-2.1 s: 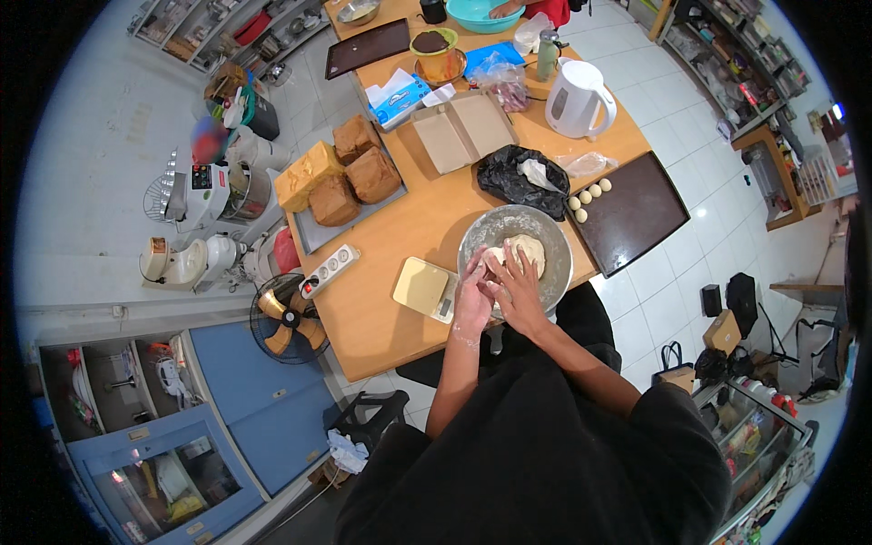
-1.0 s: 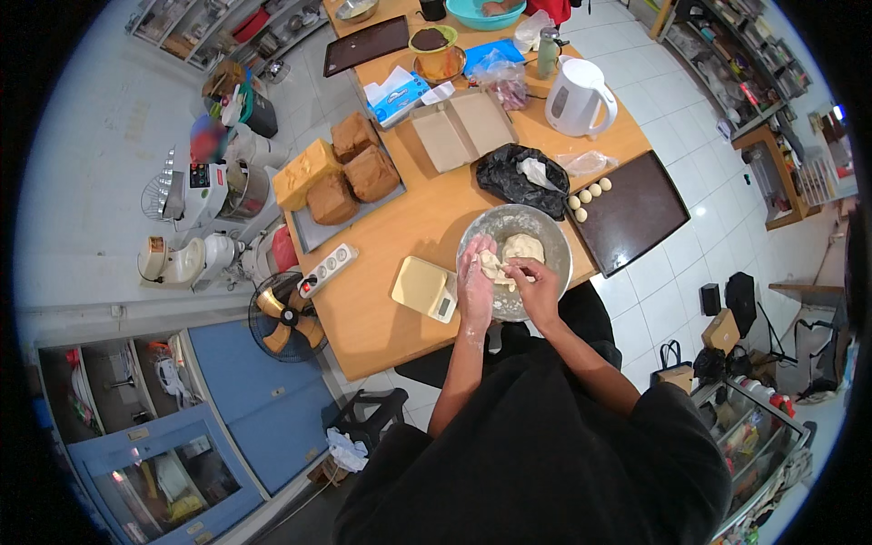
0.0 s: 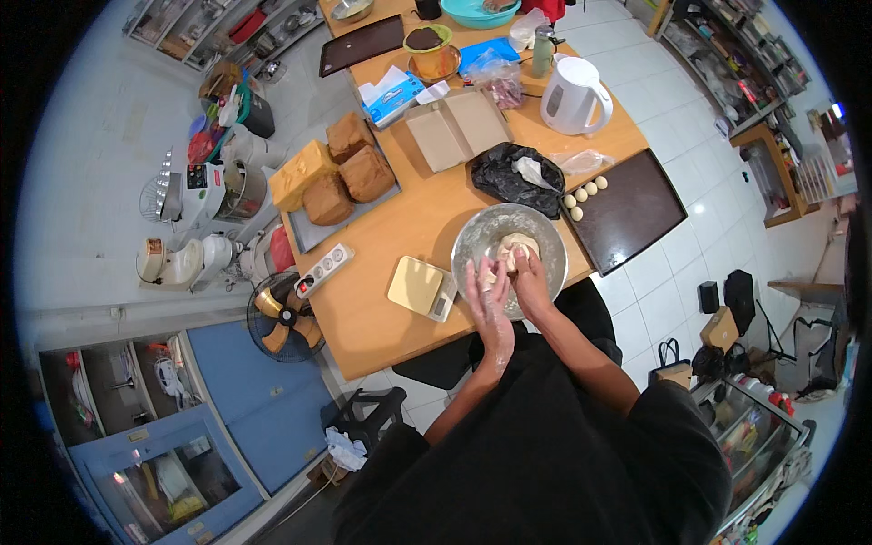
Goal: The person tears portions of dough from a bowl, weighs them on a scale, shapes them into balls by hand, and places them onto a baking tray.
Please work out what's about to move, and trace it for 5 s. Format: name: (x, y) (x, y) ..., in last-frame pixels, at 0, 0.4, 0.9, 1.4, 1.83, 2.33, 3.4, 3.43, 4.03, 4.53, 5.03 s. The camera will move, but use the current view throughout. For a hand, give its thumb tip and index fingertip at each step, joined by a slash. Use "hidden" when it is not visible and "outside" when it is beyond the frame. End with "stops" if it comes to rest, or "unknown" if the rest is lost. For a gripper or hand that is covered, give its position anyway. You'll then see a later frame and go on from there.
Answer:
small piece of dough: (503, 263) (492, 270) (487, 275) (494, 269) (474, 277) (489, 277) (494, 278) (492, 277) (492, 268) (490, 265) (493, 272)
left hand: (484, 284)/(474, 264) (473, 262)/(490, 250) (473, 260)/(487, 259) (473, 273)/(484, 252) (453, 269)/(455, 260) (474, 255)/(493, 267) (472, 266)/(481, 251) (472, 265)/(476, 250) (464, 266)/(496, 256) (465, 260)/(486, 257) (482, 257)/(493, 262)
right hand: (518, 250)/(505, 245) (499, 273)/(491, 260) (488, 289)/(495, 250) (514, 273)/(515, 239) (490, 277)/(501, 242) (490, 298)/(503, 252) (498, 270)/(491, 263) (497, 272)/(490, 266) (500, 265)/(491, 266) (482, 287)/(494, 248) (486, 294)/(499, 248)

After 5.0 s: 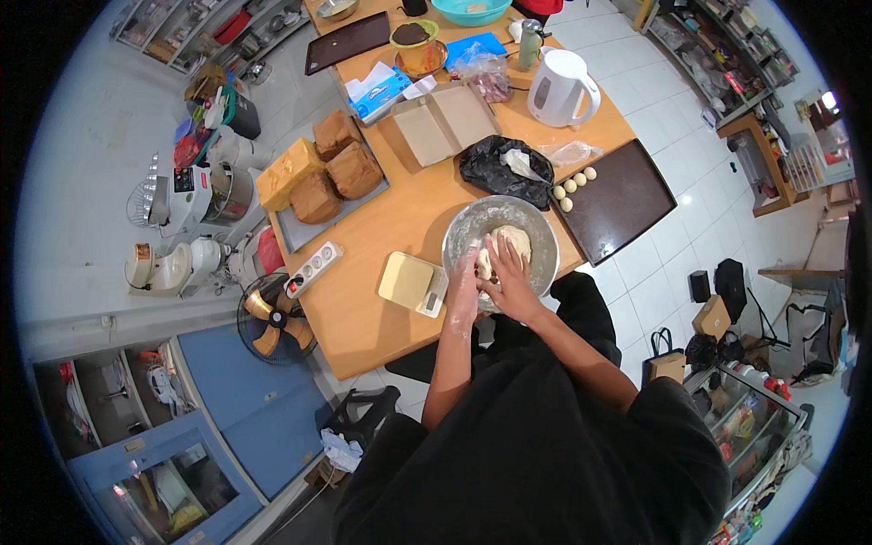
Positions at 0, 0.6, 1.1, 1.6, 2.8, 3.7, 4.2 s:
small piece of dough: (484, 264) (483, 275) (496, 269) (494, 267) (515, 242) (509, 260) (508, 266)
left hand: (472, 250)/(483, 255) (484, 269)/(490, 263) (494, 261)/(498, 258) (494, 257)/(490, 253) (519, 247)/(504, 231) (479, 241)/(497, 234) (468, 229)/(462, 223)
right hand: (477, 286)/(489, 240) (494, 296)/(489, 260) (497, 292)/(509, 245) (498, 292)/(491, 254) (532, 233)/(509, 232) (516, 266)/(504, 250) (511, 248)/(491, 238)

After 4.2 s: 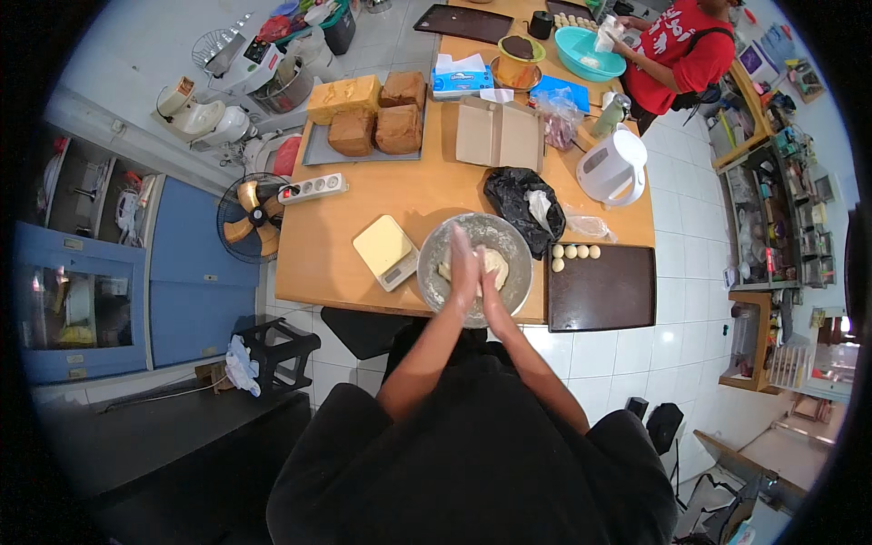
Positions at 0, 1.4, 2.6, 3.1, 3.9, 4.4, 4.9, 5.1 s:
small piece of dough: (478, 283) (496, 266) (481, 272) (489, 274) (476, 282) hidden hidden hidden
left hand: (465, 231)/(463, 226) (441, 255)/(457, 272) (473, 252)/(482, 248) (485, 269)/(483, 261) (473, 258)/(489, 253) (468, 251)/(482, 249) (490, 256)/(496, 253) (461, 237)/(473, 236)
right hand: (490, 269)/(479, 252) (508, 258)/(497, 259) (486, 282)/(498, 252) (512, 258)/(491, 263) (476, 274)/(477, 258) (483, 261)/(474, 255) (499, 258)/(488, 252) (486, 261)/(474, 248)

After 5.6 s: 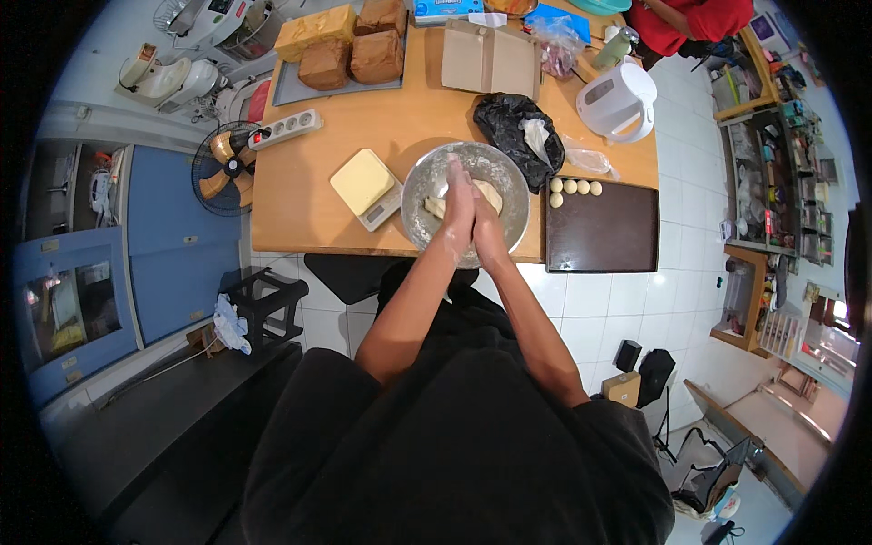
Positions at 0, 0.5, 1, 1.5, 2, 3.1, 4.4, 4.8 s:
small piece of dough: hidden (481, 208) (453, 207) (500, 217) (495, 214) hidden (484, 222) (474, 219)
left hand: (452, 157)/(460, 167) (488, 205)/(479, 174) (435, 174)/(452, 167) (490, 193)/(492, 182) (495, 204)/(500, 196) (482, 174)/(465, 142) (478, 200)/(492, 206) (468, 188)/(469, 214)
right hand: (477, 188)/(461, 181) (489, 173)/(473, 168) (460, 204)/(446, 196) (532, 185)/(504, 173) (518, 169)/(521, 158) (491, 190)/(466, 184) (511, 175)/(500, 168) (509, 191)/(486, 188)

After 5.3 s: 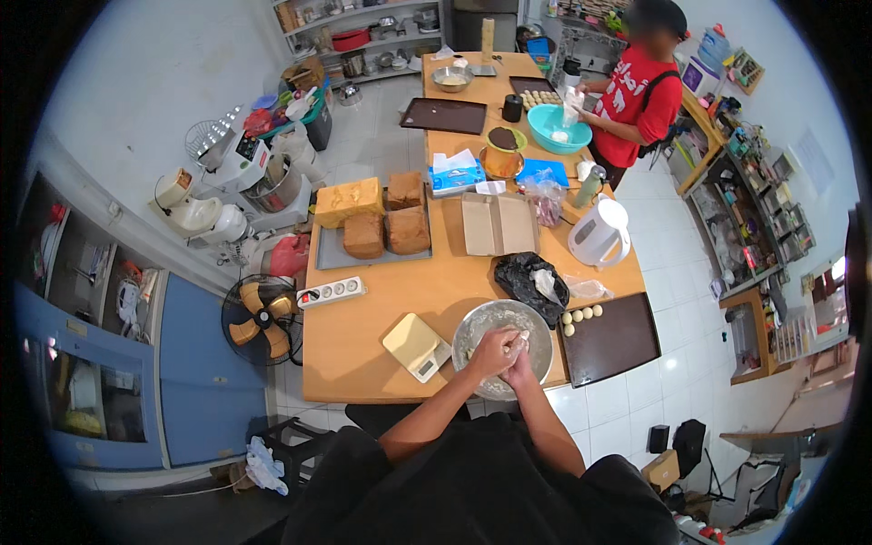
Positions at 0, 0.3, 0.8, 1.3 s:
small piece of dough: (519, 342) (494, 351) (505, 355) (517, 347)
left hand: (521, 339)/(520, 341) (475, 326)/(484, 328) (486, 331)/(498, 341) (523, 335)/(521, 337)

